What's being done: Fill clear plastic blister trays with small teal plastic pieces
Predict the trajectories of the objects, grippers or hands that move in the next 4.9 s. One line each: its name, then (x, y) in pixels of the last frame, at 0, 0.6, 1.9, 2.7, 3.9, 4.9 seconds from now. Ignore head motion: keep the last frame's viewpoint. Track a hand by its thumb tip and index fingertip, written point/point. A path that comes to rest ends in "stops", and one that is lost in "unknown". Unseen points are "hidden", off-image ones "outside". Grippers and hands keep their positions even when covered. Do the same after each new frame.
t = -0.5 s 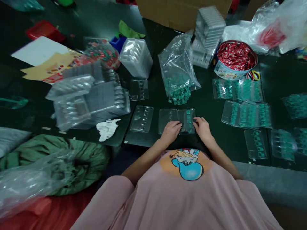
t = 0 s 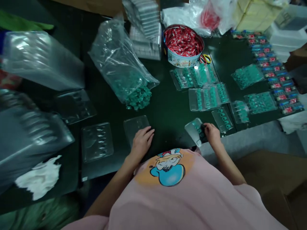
clear blister tray filled with teal pieces: (196, 131) (212, 122) stops
clear plastic blister tray: (137, 130) (151, 123) (153, 125) stops
small teal plastic piece: hidden hidden (149, 98) (157, 109) (154, 108) (153, 109)
left hand: (152, 135)/(155, 131) (166, 129)/(168, 125) (148, 102)/(148, 96) (155, 110)/(158, 107) (154, 108)/(154, 105) (152, 111)/(155, 107)
right hand: (206, 127)/(203, 124) (205, 115)/(203, 113) (150, 98)/(151, 100) (159, 108)/(158, 108) (154, 106)/(154, 105) (156, 109)/(153, 108)

